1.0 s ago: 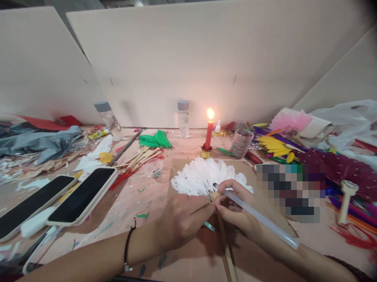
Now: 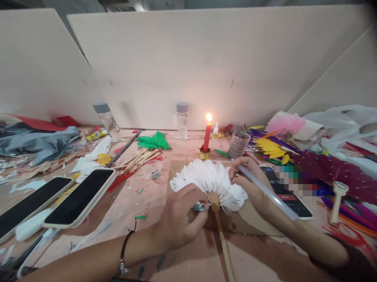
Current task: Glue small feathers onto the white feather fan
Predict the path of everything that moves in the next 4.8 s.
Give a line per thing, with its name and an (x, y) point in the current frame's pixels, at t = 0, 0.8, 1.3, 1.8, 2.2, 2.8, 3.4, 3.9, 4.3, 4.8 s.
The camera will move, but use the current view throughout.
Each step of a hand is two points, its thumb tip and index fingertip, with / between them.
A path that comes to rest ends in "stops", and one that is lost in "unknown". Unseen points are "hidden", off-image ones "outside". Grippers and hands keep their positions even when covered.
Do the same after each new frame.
translucent hot glue stick: (265, 190) (265, 132) (253, 205) (253, 208) (257, 207) (257, 208) (257, 206) (256, 205) (260, 196) (261, 126)
small teal tweezers: (198, 208) (194, 200) (196, 204) (202, 201) (205, 201) hidden hidden hidden (195, 199) (193, 204)
left hand: (203, 206)/(207, 211) (202, 197)/(204, 202) (208, 199)/(210, 203) (209, 204)/(213, 205) (209, 203)/(209, 203) (206, 207)/(211, 210) (209, 206)/(211, 210) (211, 207)/(212, 208) (209, 199)/(211, 202) (208, 192)/(204, 199)
right hand: (233, 180)/(233, 168) (245, 128)/(252, 121) (213, 197)/(218, 186) (213, 199)/(218, 190) (217, 197)/(222, 188) (216, 202)/(221, 189) (217, 205)/(222, 192) (216, 203)/(223, 192) (235, 177)/(224, 186) (226, 118)/(235, 125)

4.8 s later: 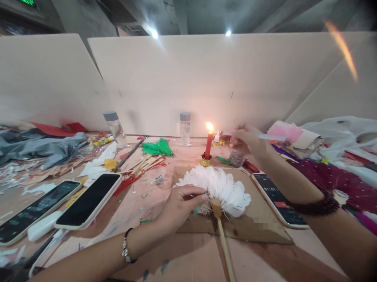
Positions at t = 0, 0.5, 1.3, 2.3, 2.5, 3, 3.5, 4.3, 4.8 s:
translucent hot glue stick: (259, 136) (235, 129) (234, 129) (274, 235) (275, 237) (271, 237) stops
small teal tweezers: (197, 208) (196, 210) (197, 208) (210, 221) (210, 222) (210, 223) (210, 222) (209, 221) (205, 221)
left hand: (210, 197)/(207, 204) (210, 196)/(205, 204) (211, 196)/(205, 204) (221, 211)/(220, 210) (224, 215)/(222, 212) (222, 213)/(219, 215) (222, 212)/(221, 218) (218, 209)/(220, 211) (219, 209)/(220, 213)
right hand: (227, 128)/(235, 134) (224, 128)/(226, 127) (225, 125)/(225, 125) (229, 205)/(234, 207) (228, 208)/(232, 210) (226, 210)/(231, 213) (227, 210)/(230, 211) (226, 211)/(230, 211) (226, 208)/(230, 210)

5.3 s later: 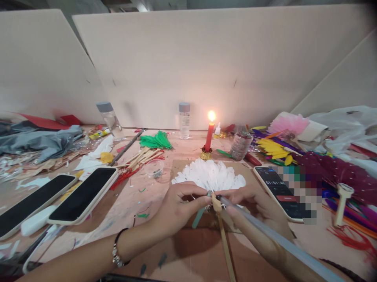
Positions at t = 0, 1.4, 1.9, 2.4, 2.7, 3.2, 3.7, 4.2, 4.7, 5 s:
translucent hot glue stick: (276, 237) (251, 245) stops
left hand: (212, 198)/(214, 202) (199, 179)/(195, 187) (198, 181)/(195, 189) (199, 179)/(197, 190) (199, 179)/(197, 190) (199, 180)/(197, 190) (201, 181)/(198, 190) (201, 181)/(198, 190) (199, 182)/(197, 188) (207, 165)/(204, 171)
right hand: (227, 207)/(230, 207) (210, 236)/(214, 234) (213, 237)/(218, 236) (212, 235)/(217, 236) (212, 236)/(216, 236) (213, 234)/(216, 234) (211, 235)/(216, 236) (212, 234)/(215, 234) (212, 237)/(218, 237) (210, 236)/(215, 234)

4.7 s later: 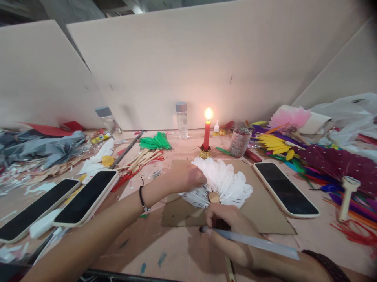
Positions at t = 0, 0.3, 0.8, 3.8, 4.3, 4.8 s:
translucent hot glue stick: (249, 242) (249, 242) (248, 240) hidden (249, 214) (250, 219)
small teal tweezers: hidden hidden hidden hidden (198, 209) (190, 200)
left hand: (198, 181)/(196, 187) (203, 164)/(201, 171) (152, 160)/(152, 161) unknown

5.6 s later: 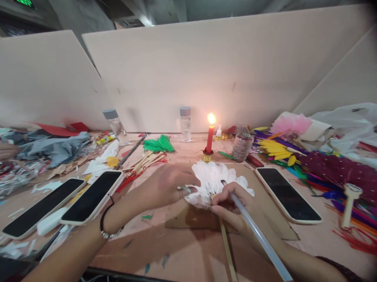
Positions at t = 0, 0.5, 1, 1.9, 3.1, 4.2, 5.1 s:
translucent hot glue stick: (256, 231) (263, 231) (263, 231) (263, 225) (263, 228) (258, 228) (261, 219)
small teal tweezers: (185, 190) (199, 214) (201, 212) (207, 231) (205, 217) (206, 221) (202, 207)
left hand: (196, 186)/(198, 190) (206, 208)/(214, 213) (214, 205)/(212, 209) (211, 208)/(204, 216) (213, 203)/(212, 208) (218, 209)/(217, 218) (215, 202)/(214, 208)
right hand: (213, 206)/(223, 202) (214, 207)/(226, 204) (217, 203)/(226, 202) (215, 207)/(230, 200) (218, 201)/(233, 199) (215, 210)/(228, 201) (216, 201)/(230, 198)

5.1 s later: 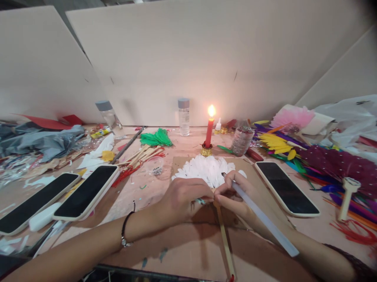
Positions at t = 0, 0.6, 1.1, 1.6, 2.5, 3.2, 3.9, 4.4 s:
translucent hot glue stick: (260, 214) (257, 219) (248, 223) (251, 223) (271, 188) hidden hidden (280, 170)
small teal tweezers: (200, 202) (201, 207) (207, 217) (201, 203) (197, 198) (194, 191) (196, 187) (196, 191)
left hand: (213, 197)/(212, 203) (213, 198)/(212, 206) (209, 203)/(215, 210) (218, 202)/(214, 204) (212, 196)/(208, 201) (207, 192)/(205, 194) (210, 183)/(210, 188) (207, 189)/(206, 193)
right hand: (215, 196)/(229, 193) (216, 198)/(231, 192) (215, 206)/(226, 197) (217, 199)/(226, 195) (237, 167)/(251, 161) unknown

